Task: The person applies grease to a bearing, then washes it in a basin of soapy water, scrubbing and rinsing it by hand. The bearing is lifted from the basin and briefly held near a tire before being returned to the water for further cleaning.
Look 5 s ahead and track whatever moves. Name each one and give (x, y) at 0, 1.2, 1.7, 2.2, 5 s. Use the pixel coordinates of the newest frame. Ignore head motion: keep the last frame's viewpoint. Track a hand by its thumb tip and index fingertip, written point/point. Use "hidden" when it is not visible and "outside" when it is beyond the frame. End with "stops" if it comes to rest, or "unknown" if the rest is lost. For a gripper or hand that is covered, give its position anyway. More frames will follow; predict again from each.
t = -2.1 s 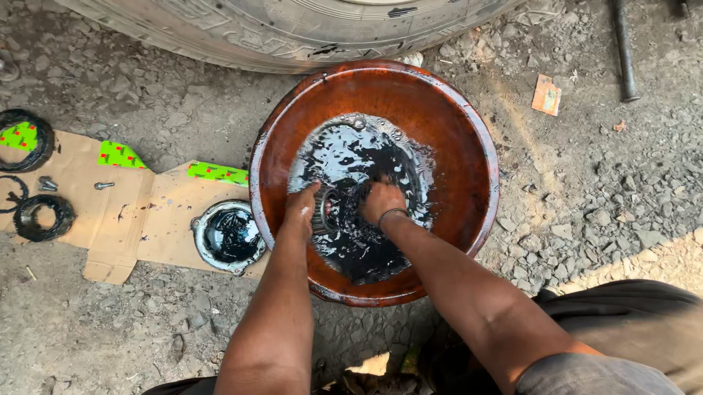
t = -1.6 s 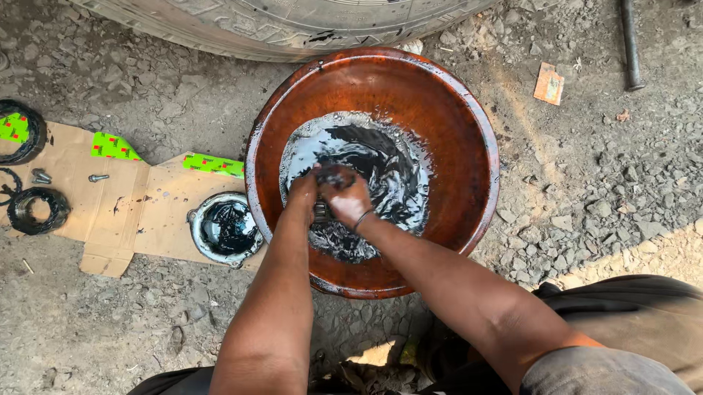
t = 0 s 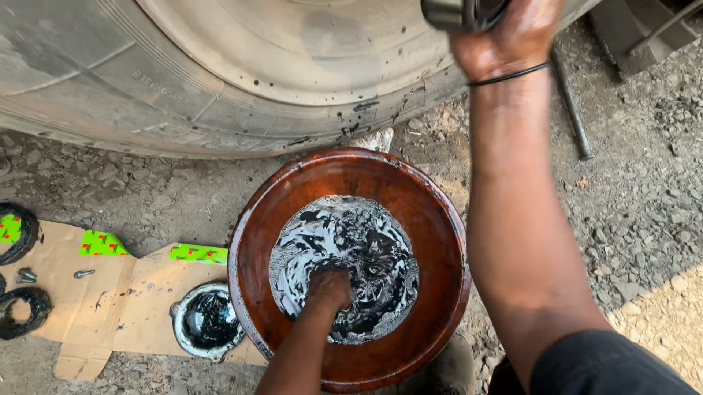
steel tapered roller bearing: (461, 11) (415, 70) (448, 48) (414, 50) hidden
right hand: outside (425, 44)/(421, 40) outside (430, 43)/(429, 37) unknown

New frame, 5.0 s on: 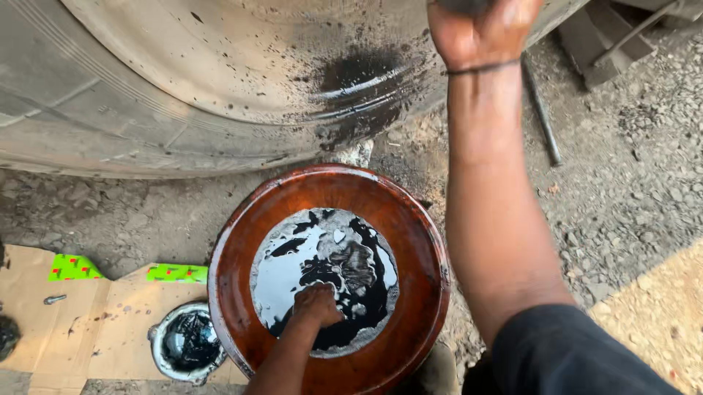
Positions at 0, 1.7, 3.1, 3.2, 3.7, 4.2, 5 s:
steel tapered roller bearing: hidden (361, 98) (448, 34) (455, 29) (507, 30) (346, 177) (293, 273)
left hand: (336, 318)/(328, 300) (335, 317)/(328, 304) (341, 319)/(333, 298) (341, 317)/(334, 296) (340, 316)/(330, 297) (323, 288)/(323, 284) (275, 247)/(279, 262)

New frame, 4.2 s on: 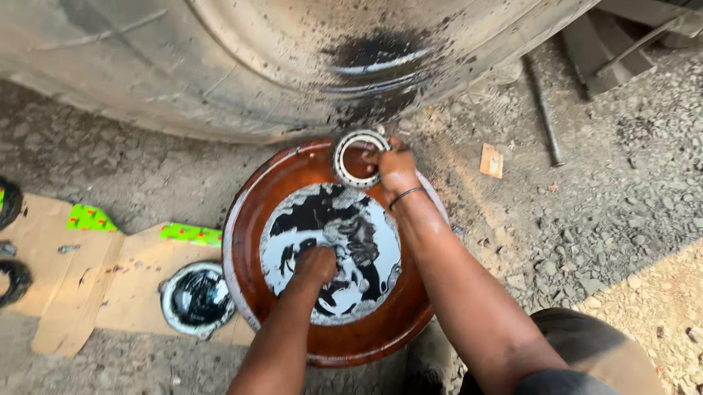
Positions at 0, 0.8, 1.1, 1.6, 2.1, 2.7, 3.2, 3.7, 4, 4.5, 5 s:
steel tapered roller bearing: (361, 158) (300, 248) (298, 253) (304, 258) (303, 248) (299, 252) (307, 259) (318, 241) (312, 245) (300, 246) (295, 249)
dark wet rag: (354, 236) (354, 236) (353, 230) (329, 246) (319, 236) (315, 234) (328, 248) (356, 225) (344, 234) (321, 233) (311, 233)
left hand: (328, 265)/(328, 261) (284, 221)/(285, 237) (286, 223)/(285, 232) (296, 229)/(289, 241) (306, 255)/(295, 245) (297, 256)/(290, 240) (308, 254)/(293, 255) (318, 260)/(310, 242) (313, 259)/(300, 243) (302, 260)/(292, 246) (301, 254)/(296, 247)
right hand: (369, 156)/(372, 146) (311, 241)/(315, 235) (349, 253)/(346, 243) (343, 259)/(335, 245) (327, 249)/(326, 236) (315, 241)/(307, 239) (330, 257)/(332, 253) (340, 256)/(342, 235) (336, 251)/(335, 241) (316, 243)/(312, 236) (311, 248)/(309, 246)

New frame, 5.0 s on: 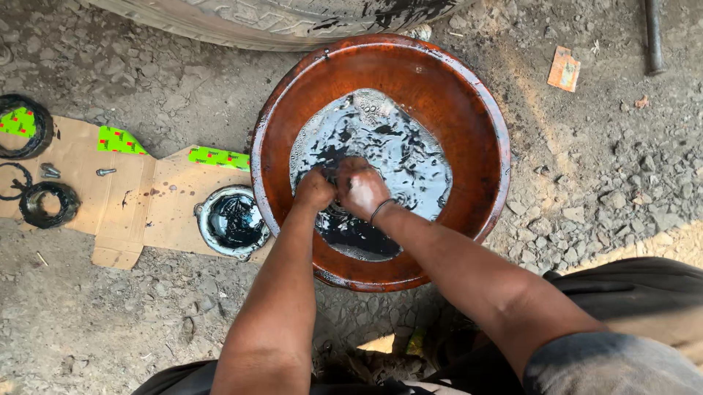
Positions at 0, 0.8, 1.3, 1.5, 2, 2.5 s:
steel tapered roller bearing: (331, 181) (327, 177) (338, 185) (333, 173) (344, 167) hidden
dark wet rag: (348, 168) (363, 187) (354, 197) (392, 156) (378, 185) (364, 192)
left hand: (337, 186)/(332, 179) (337, 175)/(329, 182) (340, 167)/(334, 176) (345, 168)/(331, 177) (354, 166)/(339, 172) (355, 162)/(341, 173)
right hand: (348, 181)/(346, 178) (355, 198)/(356, 197) (351, 182)/(349, 179) (367, 191)/(373, 163) (383, 193)/(375, 183) (376, 199)/(370, 183)

